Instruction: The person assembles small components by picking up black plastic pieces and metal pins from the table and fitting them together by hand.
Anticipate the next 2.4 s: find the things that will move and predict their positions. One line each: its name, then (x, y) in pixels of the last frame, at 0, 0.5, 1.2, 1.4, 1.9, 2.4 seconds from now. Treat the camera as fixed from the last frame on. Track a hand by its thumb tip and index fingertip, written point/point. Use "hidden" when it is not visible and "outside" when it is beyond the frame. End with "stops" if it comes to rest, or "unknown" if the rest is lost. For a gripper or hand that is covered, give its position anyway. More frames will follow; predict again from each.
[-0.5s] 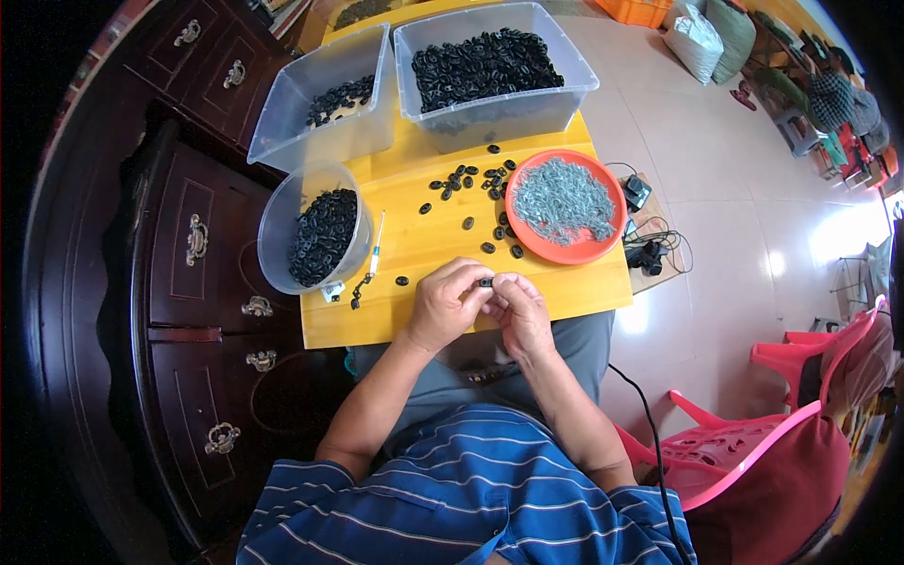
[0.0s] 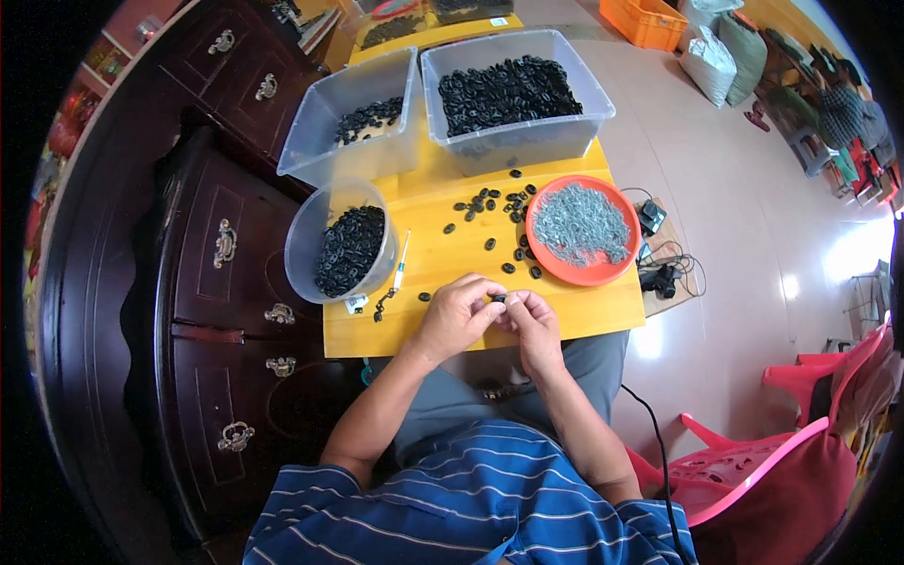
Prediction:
left hand: (498, 307)/(500, 294) (459, 281)/(460, 278) (512, 272)/(513, 255) (538, 260)/(540, 251) (589, 266)/(586, 259) (591, 261)/(590, 261)
right hand: (511, 296)/(504, 302) (522, 304)/(516, 311) (529, 302)/(525, 309) (526, 303)/(521, 309) (514, 312)/(516, 311) (516, 314)/(515, 308)

